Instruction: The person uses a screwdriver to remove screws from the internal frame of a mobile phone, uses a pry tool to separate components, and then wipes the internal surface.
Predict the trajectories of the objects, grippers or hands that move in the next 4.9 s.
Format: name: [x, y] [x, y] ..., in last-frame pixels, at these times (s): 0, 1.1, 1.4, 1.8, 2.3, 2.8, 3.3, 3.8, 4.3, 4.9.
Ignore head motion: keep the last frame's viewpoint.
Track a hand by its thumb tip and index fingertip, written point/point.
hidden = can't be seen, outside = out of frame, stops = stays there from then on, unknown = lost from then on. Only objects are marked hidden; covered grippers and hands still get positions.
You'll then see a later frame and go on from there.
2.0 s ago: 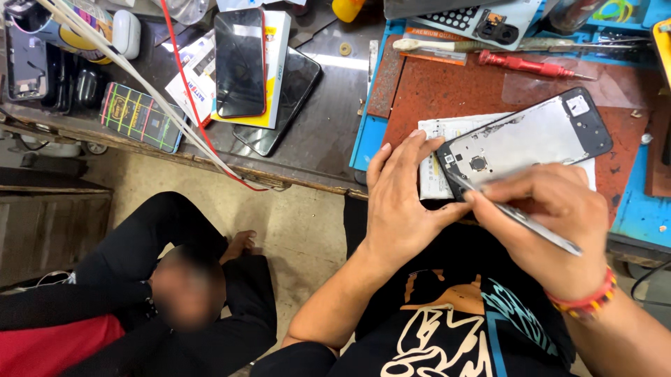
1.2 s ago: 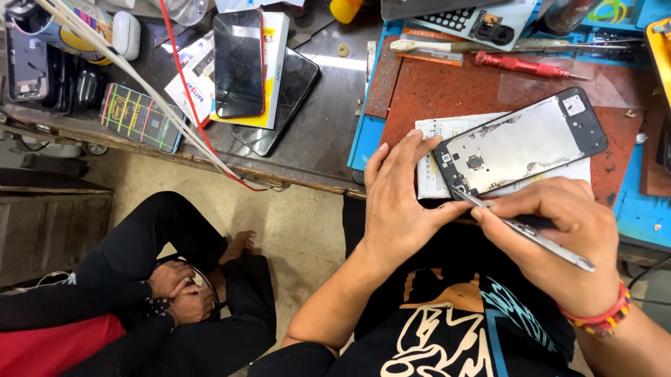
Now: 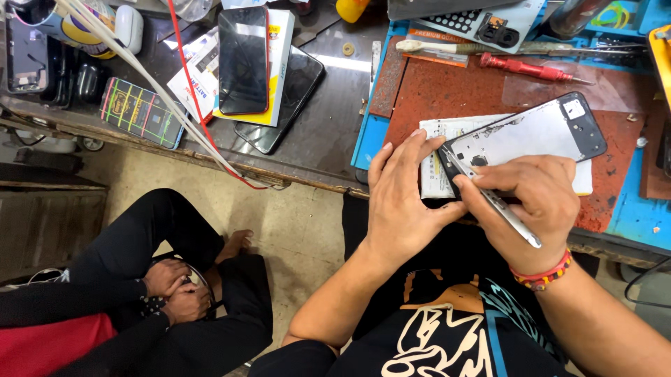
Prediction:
black phone screen assembly with silver backplate: [521, 141] [522, 140] [524, 139] [524, 145] [527, 145] [532, 148] [536, 147] [454, 158] [372, 190] [491, 170]
silver metal pry tool: [495, 201] [491, 206] [508, 206] [546, 179] [554, 180] [537, 188] [553, 185] [661, 196] [585, 176] [521, 159]
left hand: [465, 203]/[420, 132] [471, 203]/[424, 133] [469, 203]/[425, 131] [480, 207]/[425, 131] [482, 206]/[430, 131] [485, 206]/[434, 133] [489, 206]/[437, 130] [416, 207]/[382, 149] [361, 234]/[341, 189] [461, 206]/[465, 153]
right hand: [463, 179]/[481, 182] [466, 177]/[482, 184] [470, 173]/[486, 178] [510, 157]/[527, 168] [512, 160]/[531, 170] [505, 169]/[522, 170] [521, 160]/[538, 167] [627, 150]/[595, 152] [407, 178]/[389, 171] [526, 158]/[484, 134]

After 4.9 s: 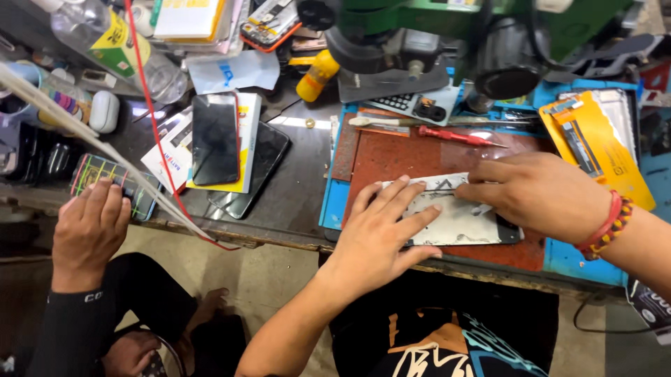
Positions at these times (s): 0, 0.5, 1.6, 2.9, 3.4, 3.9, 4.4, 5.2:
black phone screen assembly with silver backplate: [459, 221] [451, 223] [449, 226] [465, 217] [457, 215] [459, 211] [461, 361] [427, 284]
silver metal pry tool: [482, 209] [458, 208] hidden [527, 258] [516, 257] [504, 256] [502, 275] [500, 303]
left hand: [438, 254]/[436, 207] [436, 254]/[432, 210] [435, 255]/[433, 208] [436, 252]/[440, 223] [399, 263]/[393, 255] [402, 263]/[398, 260] outside/[453, 325] [349, 244]/[444, 260]
right hand: [487, 208]/[449, 189] [470, 207]/[436, 186] [481, 212]/[446, 191] [526, 264]/[515, 242] [468, 262]/[468, 223] [498, 253]/[492, 215] [513, 356]/[490, 326] [462, 300]/[452, 290]

